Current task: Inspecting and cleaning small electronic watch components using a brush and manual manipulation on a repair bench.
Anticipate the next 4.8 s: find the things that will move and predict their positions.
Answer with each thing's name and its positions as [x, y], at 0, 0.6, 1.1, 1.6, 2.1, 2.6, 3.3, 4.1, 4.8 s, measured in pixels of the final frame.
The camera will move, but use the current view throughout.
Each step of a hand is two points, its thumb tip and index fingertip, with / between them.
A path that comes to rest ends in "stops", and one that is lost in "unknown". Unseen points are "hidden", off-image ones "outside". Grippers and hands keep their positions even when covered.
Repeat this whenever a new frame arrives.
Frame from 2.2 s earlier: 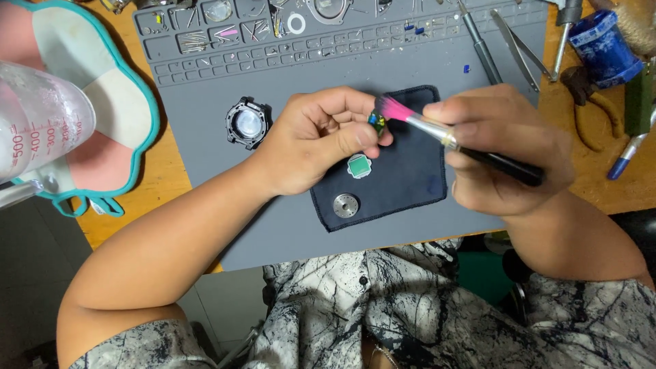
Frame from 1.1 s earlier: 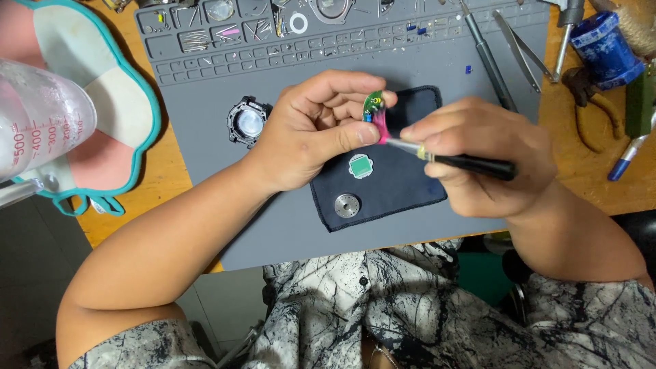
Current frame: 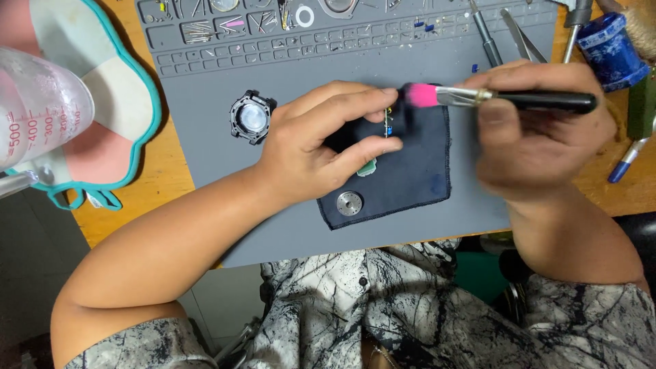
pink-bristled brush with black handle: [496, 98] [496, 107] [471, 116] [487, 121] [491, 122] [464, 135] [426, 134] [419, 136] [419, 136]
round green circuit board: [388, 120] [385, 118] [383, 111] [382, 116] [387, 127] [394, 119] [382, 105] [386, 129] [384, 125]
left hand: [396, 148]/[390, 99] [392, 148]/[383, 94] [388, 140]/[389, 88] [373, 117]/[400, 104] [378, 123]/[404, 129] [398, 136]/[398, 93] [379, 114]/[386, 65] [399, 150]/[378, 57] [397, 142]/[394, 80]
right hand: [489, 111]/[498, 86] [490, 123]/[497, 95] [476, 134]/[477, 100] [485, 134]/[489, 101] [480, 140]/[490, 111] [457, 143]/[461, 113] [421, 138]/[427, 69] [389, 147]/[394, 125] [394, 142]/[397, 127]

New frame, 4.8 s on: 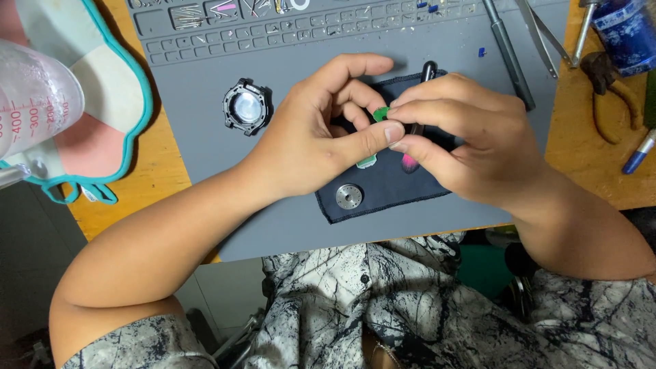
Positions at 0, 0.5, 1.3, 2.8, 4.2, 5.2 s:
round green circuit board: [382, 115] [403, 122] [409, 133] [352, 152] stops
left hand: [395, 133]/[392, 67] [387, 124]/[403, 80] unknown
right hand: [393, 133]/[395, 118] [402, 130]/[403, 118] [416, 142]/[414, 105] [371, 160]/[344, 142] [369, 161]/[344, 141] [367, 163]/[346, 146]

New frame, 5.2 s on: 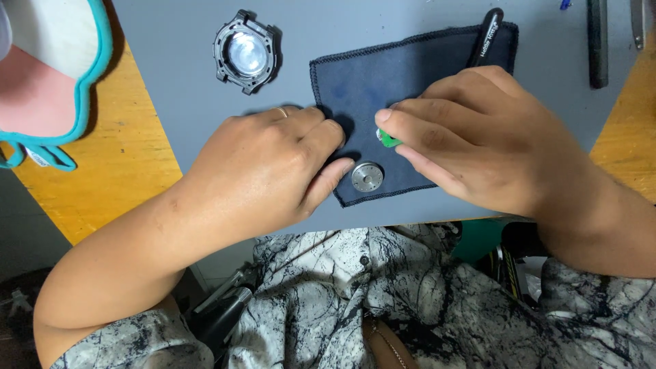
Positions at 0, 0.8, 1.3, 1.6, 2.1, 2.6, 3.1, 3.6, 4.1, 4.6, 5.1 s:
round green circuit board: [390, 136] [425, 162] [419, 194] [420, 198] [402, 161] [397, 143] [392, 134] stops
left hand: [349, 164]/[322, 151] [379, 169]/[397, 144] [381, 166]/[414, 169] [383, 172]/[415, 172] [393, 177]/[393, 143] [384, 156]/[381, 128] [363, 138]/[361, 114] [363, 141]/[356, 119] [364, 143]/[354, 119] [366, 144]/[356, 121] [367, 145]/[359, 119]
right hand: [403, 147]/[385, 125] [444, 176]/[423, 104] [439, 197]/[398, 132] [435, 195]/[397, 134] [407, 185]/[427, 148] [407, 159]/[405, 142] [408, 146]/[391, 121] [406, 150]/[388, 124] [404, 153]/[387, 125] stops

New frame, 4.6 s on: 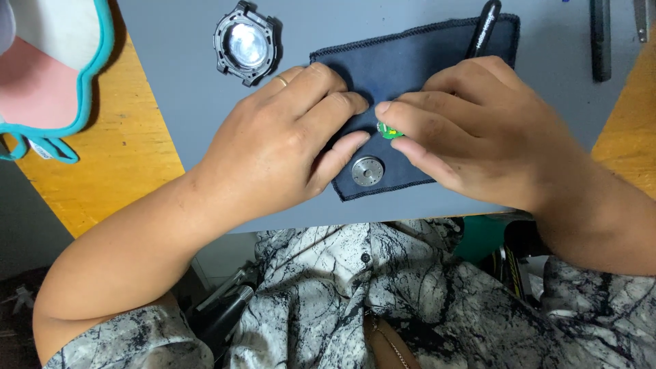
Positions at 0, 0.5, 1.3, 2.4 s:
round green circuit board: [391, 127] [391, 126] [399, 146] [404, 163]
white-framed green watch display module: hidden hidden [393, 141] [402, 161]
left hand: [368, 133]/[358, 109] [368, 133]/[361, 108] [377, 164]/[385, 155] [391, 183]/[393, 163]
right hand: [399, 142]/[386, 118] [401, 145]/[389, 119] [395, 159]/[411, 153] [410, 156]/[410, 156]

